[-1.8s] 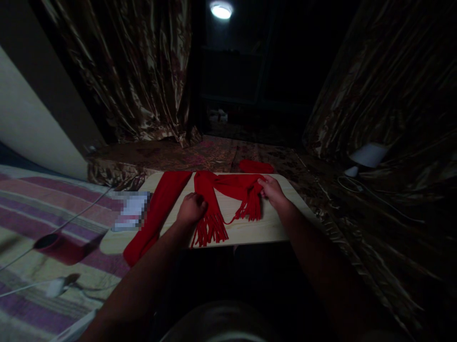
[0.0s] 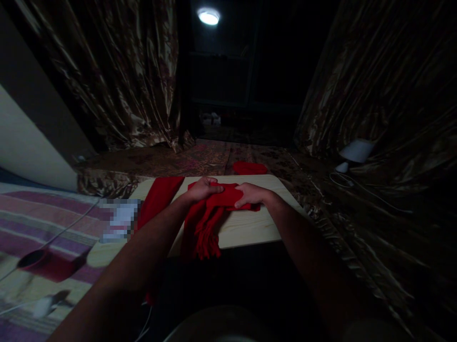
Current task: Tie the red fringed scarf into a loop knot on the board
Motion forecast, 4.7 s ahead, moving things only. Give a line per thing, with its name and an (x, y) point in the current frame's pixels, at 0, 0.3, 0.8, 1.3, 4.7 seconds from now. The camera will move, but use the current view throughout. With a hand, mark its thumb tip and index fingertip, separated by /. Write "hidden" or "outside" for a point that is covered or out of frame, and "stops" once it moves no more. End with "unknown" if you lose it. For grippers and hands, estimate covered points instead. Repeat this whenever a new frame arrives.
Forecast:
red fringed scarf: (224, 198) (223, 196) (221, 189) (222, 178) (223, 193)
left hand: (225, 190)/(214, 191) (219, 196)/(211, 198) (205, 184)/(195, 190) unknown
right hand: (237, 209)/(233, 202) (248, 194)/(246, 192) (269, 183)/(267, 179) (269, 174)/(268, 167) (261, 190)/(264, 185)

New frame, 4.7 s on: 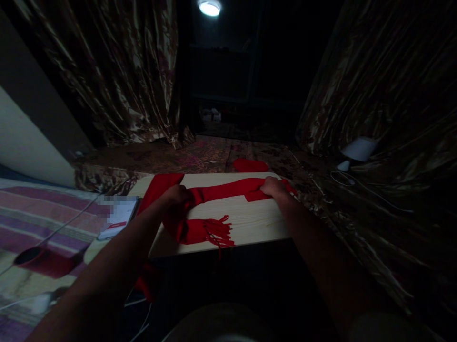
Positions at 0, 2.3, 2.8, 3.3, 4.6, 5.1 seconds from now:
red fringed scarf: (223, 191) hidden (210, 179) stops
right hand: (262, 188)/(265, 183) (214, 196)/(215, 192) (200, 210)/(196, 201) (228, 213)/(220, 209) unknown

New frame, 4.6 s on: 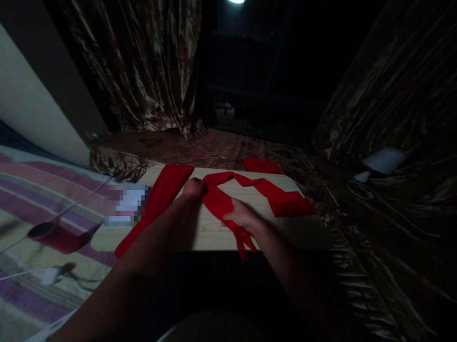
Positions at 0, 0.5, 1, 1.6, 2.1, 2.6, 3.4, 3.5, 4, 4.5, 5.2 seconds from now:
red fringed scarf: (225, 177) (224, 179) (227, 177) (227, 175) (223, 169) (227, 175) (234, 178) stops
left hand: (204, 185)/(201, 183) (204, 185)/(201, 182) (208, 183)/(205, 179) (201, 178)/(200, 176) (198, 177)/(200, 168) (199, 178)/(204, 170) unknown

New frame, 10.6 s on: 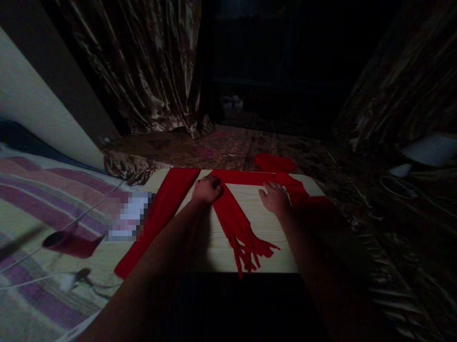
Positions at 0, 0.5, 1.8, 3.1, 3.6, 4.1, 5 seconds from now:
right hand: (261, 190)/(264, 182) (261, 190)/(263, 182) (261, 190)/(263, 183) (262, 189)/(263, 182) (262, 190)/(263, 182) (240, 191)/(236, 184) (230, 189)/(226, 177)

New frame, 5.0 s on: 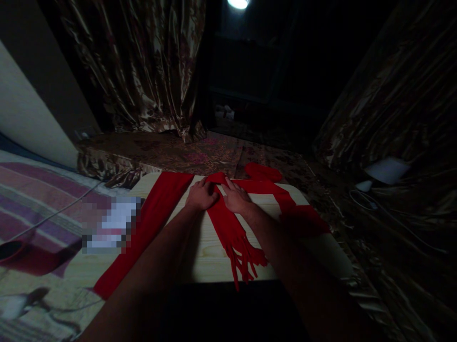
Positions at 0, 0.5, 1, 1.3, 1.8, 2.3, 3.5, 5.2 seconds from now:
red fringed scarf: (239, 185) (241, 186) (241, 186) (243, 185) (250, 188) (251, 191) (256, 206) (250, 217)
left hand: (216, 193)/(212, 183) (213, 189)/(213, 182) (211, 190)/(210, 180) (212, 189)/(208, 185) (248, 240)/(256, 227) (248, 267)/(256, 246) (248, 198)/(241, 199) (247, 228)/(245, 229)
right hand: (225, 197)/(221, 184) (216, 221)/(215, 206) (254, 207)/(253, 206) (296, 213)/(298, 203) (292, 213)/(292, 215) (265, 238)/(263, 214) (245, 242)/(244, 240) (253, 210)/(250, 213)

